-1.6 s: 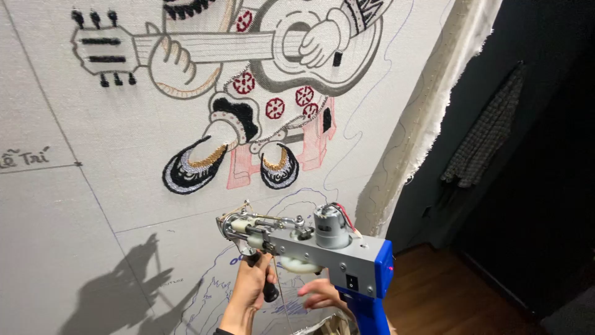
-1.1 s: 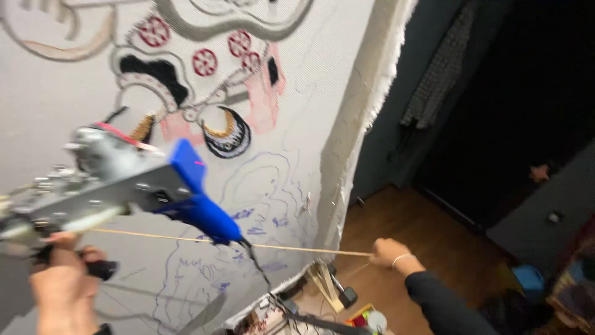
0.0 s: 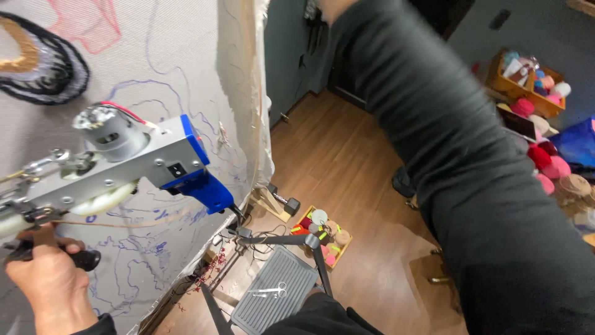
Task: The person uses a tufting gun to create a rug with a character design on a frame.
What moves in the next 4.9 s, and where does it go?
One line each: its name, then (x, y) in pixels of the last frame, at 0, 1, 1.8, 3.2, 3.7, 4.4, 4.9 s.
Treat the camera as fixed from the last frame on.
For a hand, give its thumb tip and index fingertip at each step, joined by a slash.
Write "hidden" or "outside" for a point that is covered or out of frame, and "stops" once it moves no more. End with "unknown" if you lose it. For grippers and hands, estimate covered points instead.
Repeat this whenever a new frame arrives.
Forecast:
grey and blue tufting gun: (116, 172) (168, 144) (180, 134) (134, 118) (102, 126) (87, 138) (78, 135)
beige yarn strand: (161, 175) outside stops
left hand: (43, 222)/(40, 229) (119, 188)/(129, 185) (108, 160)/(119, 163) (51, 131)/(67, 135) (32, 134)/(45, 135) (2, 143)/(11, 149) outside/(5, 150)

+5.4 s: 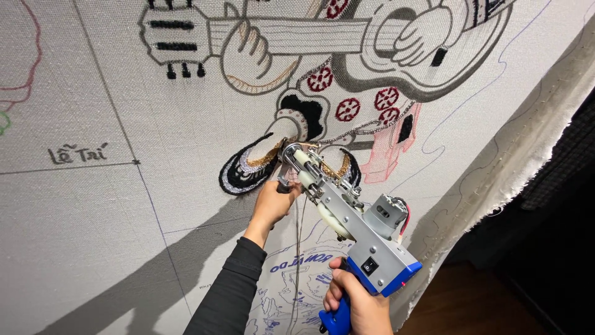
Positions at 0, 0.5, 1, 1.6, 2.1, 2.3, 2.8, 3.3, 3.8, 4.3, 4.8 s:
grey and blue tufting gun: (354, 224) (357, 224) (358, 219) (362, 224) (407, 245) (416, 249) (404, 246) (386, 235) (380, 227) (356, 221) (361, 215)
left hand: (300, 188)/(296, 197) (299, 186)/(292, 193) (302, 182)/(297, 190) (306, 189)/(304, 192) (340, 209)/(341, 212) (342, 204)/(344, 208) (336, 211)/(338, 213) (328, 219)/(327, 222) (328, 214)/(321, 216) (308, 196)/(305, 200) (308, 189)/(306, 191)
right hand: (335, 272)/(333, 264) (336, 272)/(333, 266) (340, 267)/(335, 262) (347, 273)/(342, 262) (410, 310)/(396, 288) (416, 312)/(401, 289) (410, 313)/(395, 289) (398, 300)/(381, 281) (391, 293)/(375, 275) (349, 271)/(342, 260) (350, 265)/(346, 258)

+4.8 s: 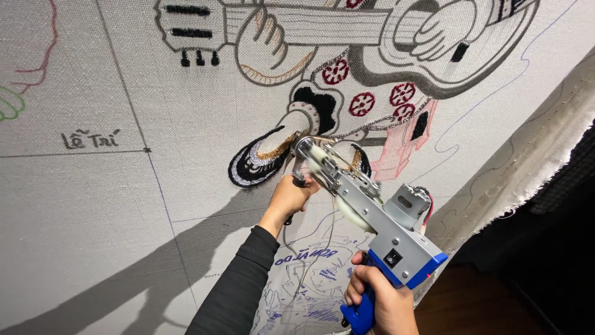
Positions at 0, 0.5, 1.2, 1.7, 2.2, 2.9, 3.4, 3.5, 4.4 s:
grey and blue tufting gun: (372, 216) (382, 216) (439, 254) (436, 251) (423, 249) (411, 246) (406, 242) (402, 239) (378, 219)
left hand: (317, 186)/(315, 188) (334, 191)/(331, 186) (349, 201)/(341, 182) (308, 160)/(307, 154) (312, 176)/(306, 172) (351, 225)/(346, 213) (348, 220)/(344, 210) (347, 219)/(342, 208) (325, 191)/(321, 186)
right hand: (360, 267)/(355, 260) (382, 276)/(369, 258) (442, 325)/(419, 289) (444, 324)/(420, 292) (432, 325)/(411, 294) (424, 318)/(402, 291) (417, 314)/(395, 287) (414, 311)/(392, 285) (368, 273)/(362, 264)

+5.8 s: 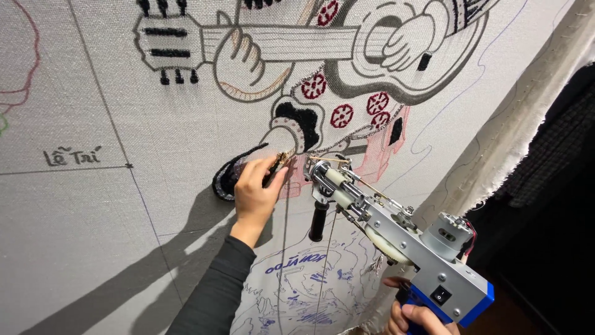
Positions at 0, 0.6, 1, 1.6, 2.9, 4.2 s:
grey and blue tufting gun: (398, 240) (387, 238) (379, 236) (375, 234) (351, 214) (387, 237)
left hand: (288, 173)/(277, 163) (283, 182)/(279, 176) (306, 206)/(293, 196) (320, 219)/(302, 209) (305, 189)/(299, 184) (329, 217)/(330, 216)
right hand: (409, 311)/(387, 283) (398, 307)/(379, 281) (391, 305)/(374, 280) (387, 296)/(369, 277) (344, 267)/(337, 257) (403, 305)/(382, 278)

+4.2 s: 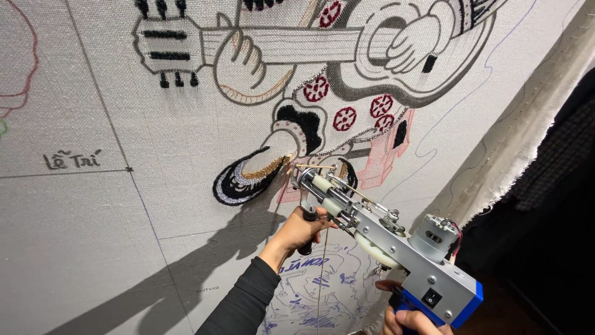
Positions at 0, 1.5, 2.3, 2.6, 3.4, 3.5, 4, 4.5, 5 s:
grey and blue tufting gun: (389, 243) (382, 238) (346, 223) (348, 222) (376, 225) (391, 233) (407, 242) (408, 245) (406, 249)
left hand: (329, 221)/(330, 220) (322, 218)/(320, 213) (301, 196)/(297, 196) (303, 193)/(298, 196) (325, 203)/(318, 204) (331, 207)/(329, 209) (324, 199)/(313, 187) (287, 166)/(282, 164) (292, 170)/(284, 168)
right hand: (404, 314)/(383, 285) (396, 307)/(376, 281) (336, 278)/(331, 266) (339, 276)/(335, 266) (388, 294)/(369, 269) (406, 304)/(382, 275) (424, 318)/(395, 281) (421, 317)/(395, 285) (420, 323)/(394, 289)

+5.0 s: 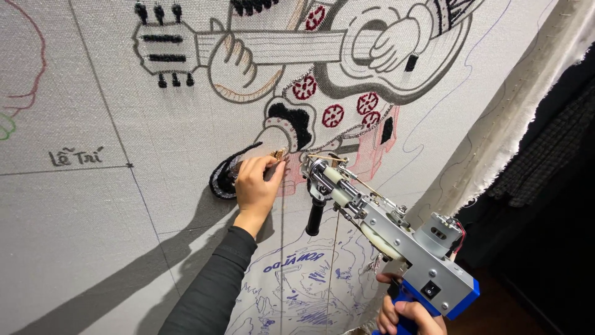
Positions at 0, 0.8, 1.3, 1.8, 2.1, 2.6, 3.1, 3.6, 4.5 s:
grey and blue tufting gun: (391, 238) (388, 240) (388, 240) (388, 241) (388, 241) (374, 233) (370, 228) (366, 224) (338, 213)
left hand: (283, 165)/(275, 164) (282, 164)/(274, 162) (281, 182)/(274, 179) (285, 161)/(273, 156) (288, 172)/(280, 171) (320, 213)/(320, 213) (321, 212)/(320, 217) (320, 210)/(317, 211) (295, 185)/(294, 187)
right hand: (404, 307)/(382, 277) (402, 312)/(379, 282) (401, 309)/(379, 281) (403, 312)/(380, 283) (403, 314)/(380, 283) (389, 299)/(369, 276) (385, 297)/(365, 271) (379, 289)/(361, 265) (328, 257)/(325, 251)

